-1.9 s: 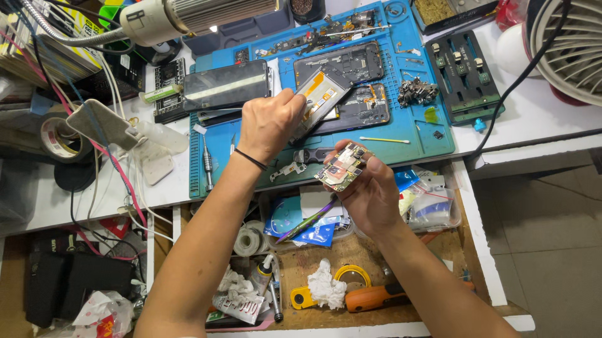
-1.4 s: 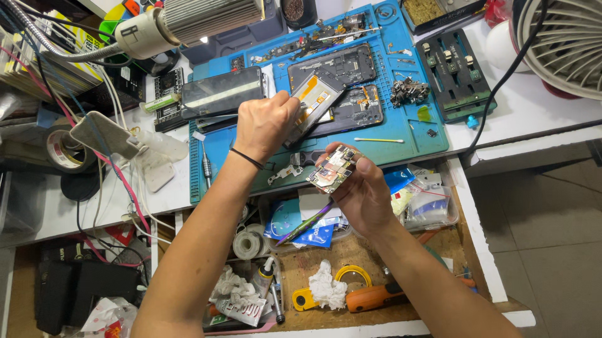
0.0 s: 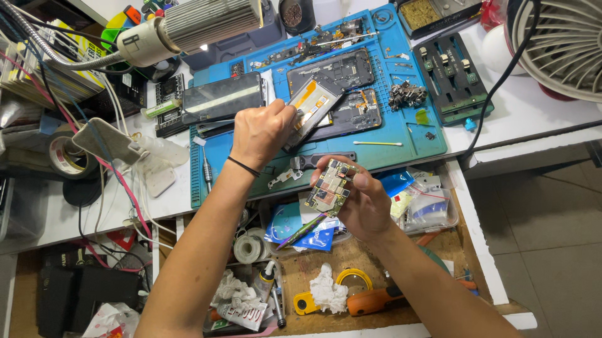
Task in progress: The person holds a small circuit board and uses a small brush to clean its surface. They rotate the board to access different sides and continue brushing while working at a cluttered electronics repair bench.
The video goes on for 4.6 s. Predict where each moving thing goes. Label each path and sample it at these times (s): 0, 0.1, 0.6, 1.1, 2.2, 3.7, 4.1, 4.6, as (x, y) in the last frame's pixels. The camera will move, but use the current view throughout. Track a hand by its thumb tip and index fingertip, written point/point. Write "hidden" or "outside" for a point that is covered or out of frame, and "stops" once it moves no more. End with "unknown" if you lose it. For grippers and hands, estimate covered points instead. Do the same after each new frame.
small phone circuit board: (331, 187) (331, 187) (332, 186) (332, 185) (305, 187) (290, 192) (278, 198) (274, 197)
left hand: (293, 112)/(285, 121) (292, 110)/(284, 121) (289, 108)/(281, 121) (292, 110)/(284, 122) (294, 237)/(274, 179) (284, 228)/(230, 174) (296, 227)/(229, 184) (289, 209)/(232, 184)
right hand: (359, 177)/(320, 162) (360, 176)/(321, 162) (360, 174)/(321, 162) (360, 174)/(321, 162) (320, 201)/(313, 165) (299, 211)/(305, 177) (288, 216)/(293, 187) (294, 201)/(272, 201)

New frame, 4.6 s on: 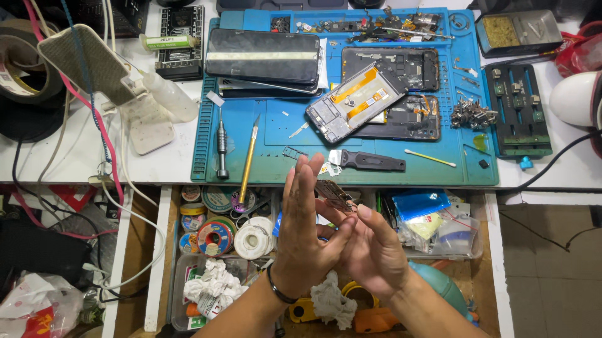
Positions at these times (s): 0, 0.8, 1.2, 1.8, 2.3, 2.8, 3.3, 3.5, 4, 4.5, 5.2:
small phone circuit board: (336, 197) (337, 201) (338, 214) (335, 239) (329, 241) (332, 246) (369, 190) (359, 198) (355, 208) (357, 209) (350, 226)
left hand: (350, 215)/(306, 173) (353, 233)/(315, 157) (336, 256)/(348, 174) (311, 267)/(367, 210) (293, 256)/(366, 217) (297, 264)/(372, 218) (334, 225)/(318, 181) (356, 235)/(351, 197) (346, 219)/(352, 198) (337, 220)/(346, 210) (338, 233)/(334, 219)
right hand: (359, 207)/(317, 197) (378, 192)/(330, 196) (362, 200)/(319, 207) (363, 220)/(308, 238) (362, 224)/(294, 245) (363, 226)/(296, 238) (407, 197)/(352, 176) (393, 213)/(349, 183) (386, 232)/(351, 187) (381, 244)/(368, 185) (365, 270)/(382, 193)

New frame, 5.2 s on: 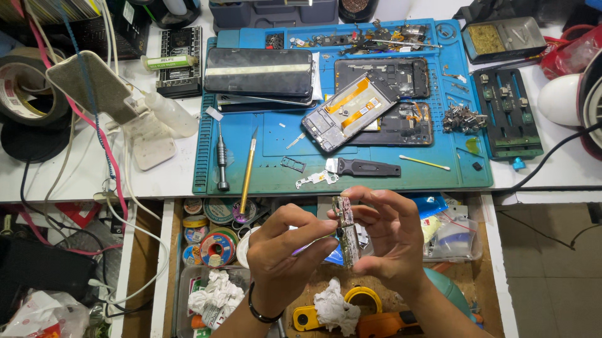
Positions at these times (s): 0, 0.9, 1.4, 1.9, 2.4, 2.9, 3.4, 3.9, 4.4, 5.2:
small phone circuit board: (345, 232) (344, 240) (347, 242) (347, 244) (347, 246) (345, 245) (345, 244) (343, 245) (344, 246) (354, 237)
left hand: (334, 239)/(329, 225) (336, 242)/(332, 232) (344, 241)/(341, 235) (343, 243)/(341, 237) (344, 245)/(341, 237) (346, 246)/(340, 238) (347, 246)/(341, 236) (343, 243)/(342, 239) (337, 242)/(335, 238) (340, 244)/(329, 232)
right hand: (361, 274)/(375, 198) (361, 286)/(369, 193) (352, 279)/(338, 205) (356, 284)/(339, 209) (350, 282)/(339, 209) (350, 279)/(341, 209) (349, 278)/(341, 208) (346, 278)/(341, 208) (353, 284)/(332, 212) (376, 273)/(335, 208)

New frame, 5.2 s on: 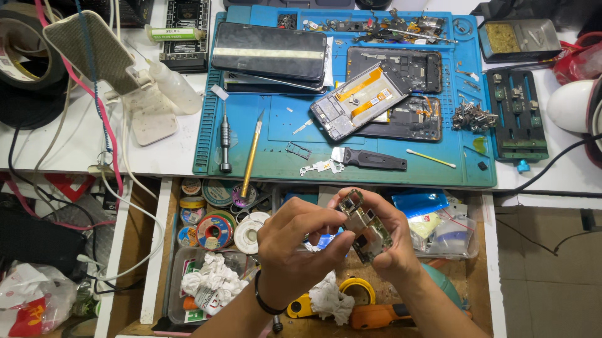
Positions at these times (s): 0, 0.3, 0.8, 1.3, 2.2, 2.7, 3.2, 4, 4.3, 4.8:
small phone circuit board: (364, 226) (370, 222) (367, 217) (355, 216) (352, 216) (353, 217) (367, 221) (375, 225) (369, 224) (356, 229)
left hand: (350, 232)/(341, 219) (354, 227)/(351, 218) (354, 226)/(352, 216) (347, 222)/(345, 218) (345, 221)/(345, 215) (346, 224)/(347, 214) (353, 227)/(344, 228) (311, 312)/(318, 317) (301, 310)/(311, 316) (280, 287)/(295, 287)
right hand: (387, 263)/(343, 196) (400, 248)/(348, 196) (388, 246)/(346, 188) (359, 255)/(349, 183) (353, 251)/(351, 182) (351, 252)/(354, 182) (372, 258)/(353, 186) (401, 247)/(345, 202) (383, 247)/(342, 201) (378, 249)/(329, 208)

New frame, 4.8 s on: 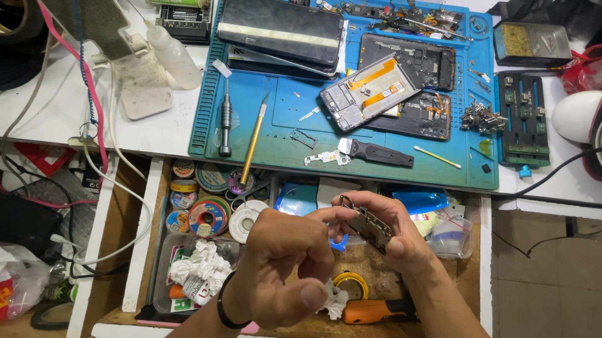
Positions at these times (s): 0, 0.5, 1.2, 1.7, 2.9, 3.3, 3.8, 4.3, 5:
small phone circuit board: (367, 224) (364, 226) (385, 214) (390, 216) (378, 224) stops
left hand: (320, 290)/(312, 285) (327, 279)/(314, 281) (373, 243)/(357, 210) (381, 243)/(374, 211) (376, 235)/(373, 222) (370, 231)/(372, 223) stops
right hand: (394, 247)/(336, 201) (392, 246)/(332, 204) (404, 250)/(366, 178) (400, 262)/(377, 176) (382, 266)/(370, 182) (386, 270)/(369, 183) (387, 271)/(365, 187) (391, 272)/(365, 186) (393, 270)/(368, 185)

